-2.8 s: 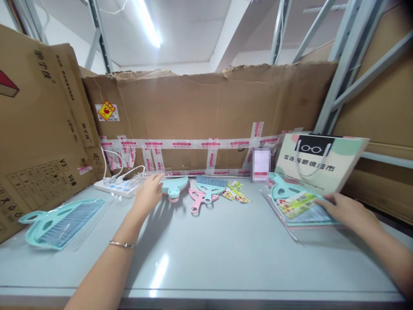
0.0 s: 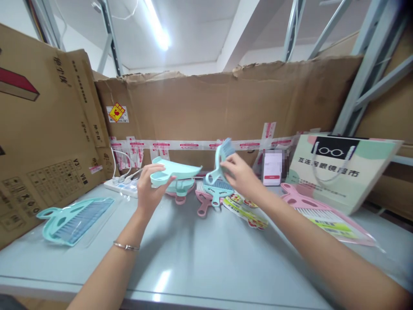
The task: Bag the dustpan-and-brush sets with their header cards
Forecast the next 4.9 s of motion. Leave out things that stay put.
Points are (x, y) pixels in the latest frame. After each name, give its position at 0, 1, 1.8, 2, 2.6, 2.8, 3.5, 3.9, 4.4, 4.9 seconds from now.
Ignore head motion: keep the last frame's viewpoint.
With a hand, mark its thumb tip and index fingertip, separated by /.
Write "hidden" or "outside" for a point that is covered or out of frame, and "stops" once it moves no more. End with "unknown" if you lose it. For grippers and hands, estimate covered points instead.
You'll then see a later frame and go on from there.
teal dustpan: (176, 170) (167, 175) stops
teal brush: (221, 162) (220, 188) stops
pink dustpan: (316, 214) (309, 210) (199, 178) (206, 182) (212, 194) (214, 194) (214, 192) (215, 190) (184, 174) (193, 218)
pink brush: (314, 212) (308, 207) (197, 176) (204, 179) (210, 193) (212, 193) (214, 191) (216, 190) (254, 172) (239, 181)
yellow-green header card: (332, 227) (315, 217) (208, 183) (214, 187) (218, 196) (220, 194) (269, 204) stops
clear plastic bag: (326, 221) (315, 215) (202, 184) (208, 187) (212, 196) (209, 195) (174, 174) hidden hidden hidden
left hand: (172, 176)/(165, 171) (174, 179)/(181, 172) (181, 175)/(178, 182) (183, 175)/(182, 185) (189, 180)/(186, 180) (190, 181)/(188, 183) (166, 171)/(161, 158) (200, 188)/(198, 176) (158, 165)/(163, 158) (186, 186)/(193, 184)
right hand: (226, 172)/(219, 171) (331, 199)/(340, 202) (215, 187)/(217, 185) (215, 187)/(215, 183) (223, 186)/(219, 183) (223, 182)/(218, 185) unknown

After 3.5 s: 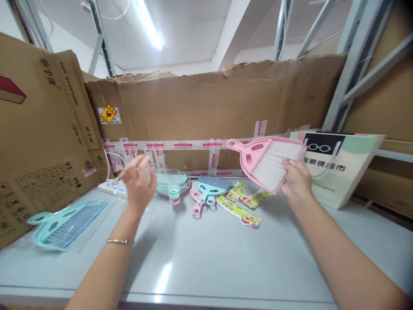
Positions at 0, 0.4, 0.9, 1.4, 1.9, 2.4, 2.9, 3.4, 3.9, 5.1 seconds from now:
pink dustpan: (199, 190) (197, 188) (164, 174) (173, 219) (174, 211) (187, 212) (192, 210) (197, 215) (199, 218) (196, 214)
pink brush: (199, 189) (198, 187) (240, 170) (227, 179) (223, 183) (186, 208) (192, 208) (196, 212) (198, 214) (197, 209)
left hand: (157, 172)/(152, 159) (189, 188)/(188, 176) (147, 167)/(153, 159) (175, 186)/(184, 184) (178, 182)/(184, 178) (185, 182)/(194, 177) (194, 191)/(199, 181) (197, 193)/(203, 182) (199, 193)/(205, 183) (185, 188)/(189, 191)

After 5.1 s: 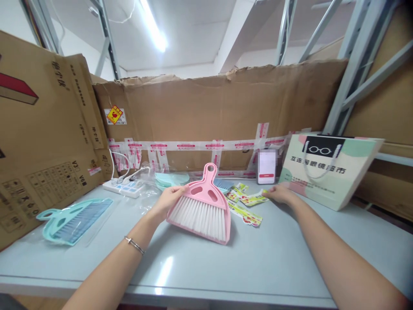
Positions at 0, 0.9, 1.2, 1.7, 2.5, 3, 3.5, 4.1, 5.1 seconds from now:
pink dustpan: (202, 209) (196, 185) (197, 184) (197, 178) (244, 164) (234, 169) (230, 171) (237, 225) (232, 231)
pink brush: (203, 205) (195, 181) (195, 180) (195, 173) (242, 161) (232, 166) (228, 169) (233, 221) (230, 225)
yellow-green header card: hidden (200, 193) (201, 192) (203, 185) (249, 168) (241, 174) (236, 174) (247, 229) (237, 236)
clear plastic bag: hidden hidden hidden hidden (190, 182) (196, 188) (189, 191) (202, 179) (211, 200)
left hand: (189, 186)/(193, 190) (187, 179)/(186, 177) (192, 185)/(188, 177) (193, 184)/(183, 172) (190, 186)/(192, 190) (198, 191)/(195, 187) (185, 178)/(185, 183) (196, 186)/(198, 187) (206, 225)/(210, 221)

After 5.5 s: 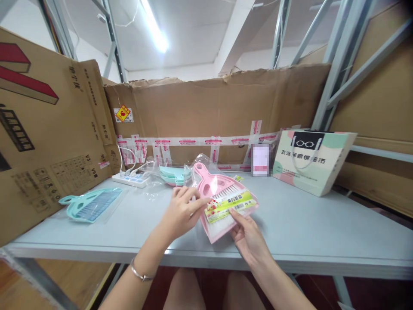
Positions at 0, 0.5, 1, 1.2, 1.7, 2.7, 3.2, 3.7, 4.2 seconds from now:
pink dustpan: (224, 203) (218, 201) (210, 201) (214, 206) (211, 202) (213, 200) (214, 193) (212, 186) (211, 164)
pink brush: (222, 198) (216, 196) (209, 196) (212, 200) (210, 197) (212, 196) (214, 190) (212, 182) (210, 162)
yellow-green header card: (228, 206) (223, 205) (212, 204) (214, 206) (210, 201) (213, 194) (214, 192) (214, 191) (211, 168)
clear plastic bag: (210, 181) (208, 177) (204, 183) (207, 186) (209, 193) (213, 198) (213, 195) (212, 191) (211, 167)
left hand: (205, 205)/(210, 198) (192, 187)/(196, 185) (203, 205)/(200, 186) (203, 206)/(203, 193) (200, 195)/(200, 198) (198, 193)/(198, 194) (197, 201)/(196, 203) (197, 202)/(197, 184) (196, 169)/(196, 166)

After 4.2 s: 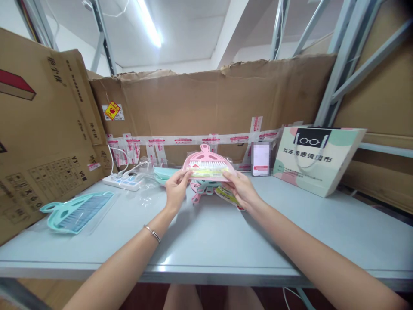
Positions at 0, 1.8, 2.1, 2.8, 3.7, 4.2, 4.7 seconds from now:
teal dustpan: (166, 174) (169, 176) (167, 175) (159, 201) (180, 160) (183, 163) (170, 156)
teal brush: hidden (209, 179) (209, 179) (209, 179) (209, 179) (206, 188) (246, 154)
pink dustpan: (208, 166) (301, 206) stops
pink brush: (207, 164) (299, 202) stops
yellow-green header card: (208, 171) (312, 217) stops
clear plastic bag: (208, 170) (307, 213) stops
left hand: (192, 172)/(191, 169) (166, 185)/(177, 186) (166, 186)/(170, 186) (151, 151)/(149, 152) (171, 160)/(169, 155) (171, 160)/(171, 156) (160, 156)/(159, 153)
right hand: (223, 174)/(227, 169) (327, 200)/(346, 202) (345, 193)/(366, 188) (221, 158)/(217, 155) (222, 170)/(219, 169) (195, 178)/(193, 174) (260, 137)/(258, 140)

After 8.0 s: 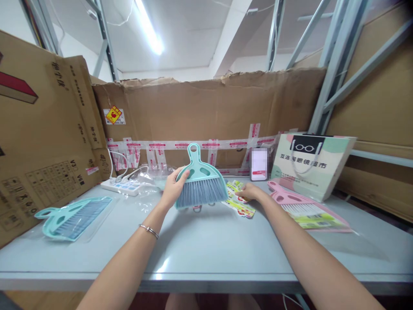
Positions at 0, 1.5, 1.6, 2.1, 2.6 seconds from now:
teal dustpan: (200, 183) (201, 169) (201, 169) (223, 168) (217, 173)
teal brush: (199, 179) (200, 166) (200, 166) (222, 165) (215, 171)
yellow-green header card: hidden (205, 173) (206, 172) (228, 170) (222, 173)
left hand: (189, 171)/(192, 168) (198, 176)/(188, 165) (199, 176)/(189, 165) (165, 177)/(158, 171) (150, 180)/(151, 181)

